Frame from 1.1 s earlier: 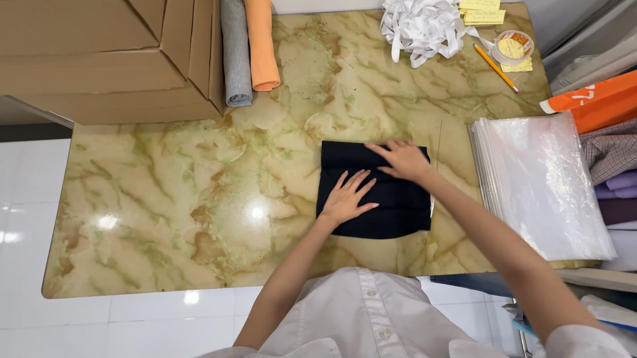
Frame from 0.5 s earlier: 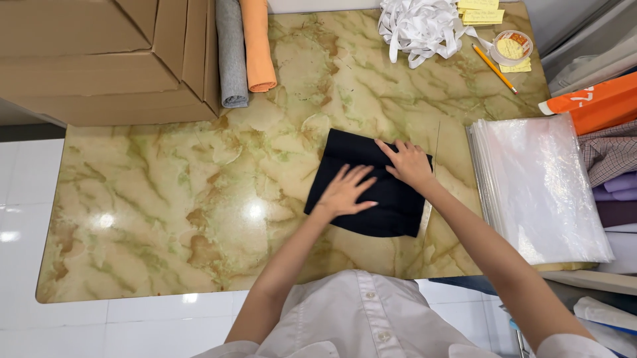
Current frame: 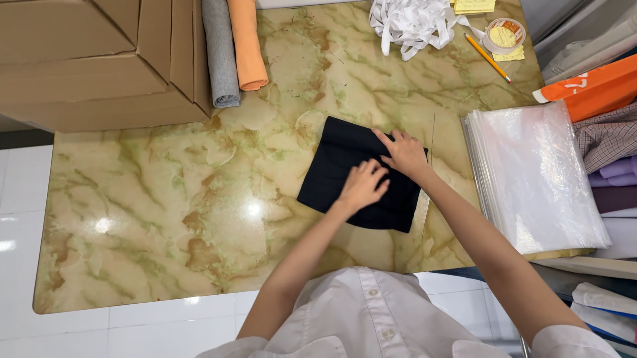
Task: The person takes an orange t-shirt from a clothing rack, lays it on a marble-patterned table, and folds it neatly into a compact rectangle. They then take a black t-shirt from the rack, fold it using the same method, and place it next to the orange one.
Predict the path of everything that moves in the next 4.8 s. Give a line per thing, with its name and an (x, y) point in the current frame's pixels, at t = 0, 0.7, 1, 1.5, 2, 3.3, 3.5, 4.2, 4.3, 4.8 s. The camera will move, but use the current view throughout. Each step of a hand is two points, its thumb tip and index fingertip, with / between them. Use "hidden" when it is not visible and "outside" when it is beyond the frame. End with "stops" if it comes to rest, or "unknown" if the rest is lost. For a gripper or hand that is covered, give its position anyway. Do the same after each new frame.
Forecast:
left hand: (387, 184)/(385, 174) (408, 216)/(416, 198) (406, 200)/(411, 190) (355, 192)/(334, 160) (339, 153)/(337, 113) (335, 162)/(302, 134) (325, 159)/(301, 140) (326, 161)/(307, 120) (338, 159)/(339, 109) (346, 148)/(355, 128)
right hand: (384, 158)/(376, 130) (385, 153)/(376, 127) (384, 154)/(375, 127) (384, 157)/(372, 129) (376, 152)/(367, 137) (374, 169)/(379, 138) (378, 167)/(380, 140) (374, 156)/(375, 132) (375, 157)/(375, 132) (390, 163)/(389, 134)

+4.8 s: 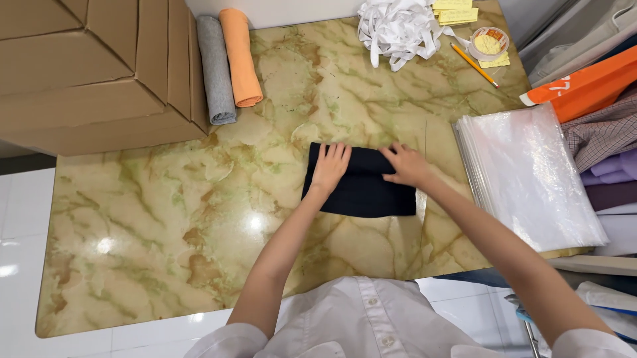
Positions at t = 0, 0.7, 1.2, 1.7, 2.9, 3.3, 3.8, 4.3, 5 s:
black t-shirt: (362, 180) (367, 185) (368, 185) (361, 185) (341, 129) (304, 80) (279, 47) (283, 47) (285, 46)
left hand: (341, 166)/(348, 146) (345, 186)/(348, 155) (341, 195)/(345, 162) (340, 200)/(343, 165) (333, 163)/(315, 148) (325, 102)/(305, 107) (290, 82)/(287, 95) (294, 84)/(297, 100) (313, 73)/(305, 60)
right hand: (385, 178)/(382, 150) (377, 184)/(370, 157) (375, 194)/(366, 164) (364, 199)/(359, 168) (352, 135)/(345, 95) (347, 124)/(363, 99) (348, 126)/(363, 97) (357, 117)/(360, 103) (356, 114)/(362, 100)

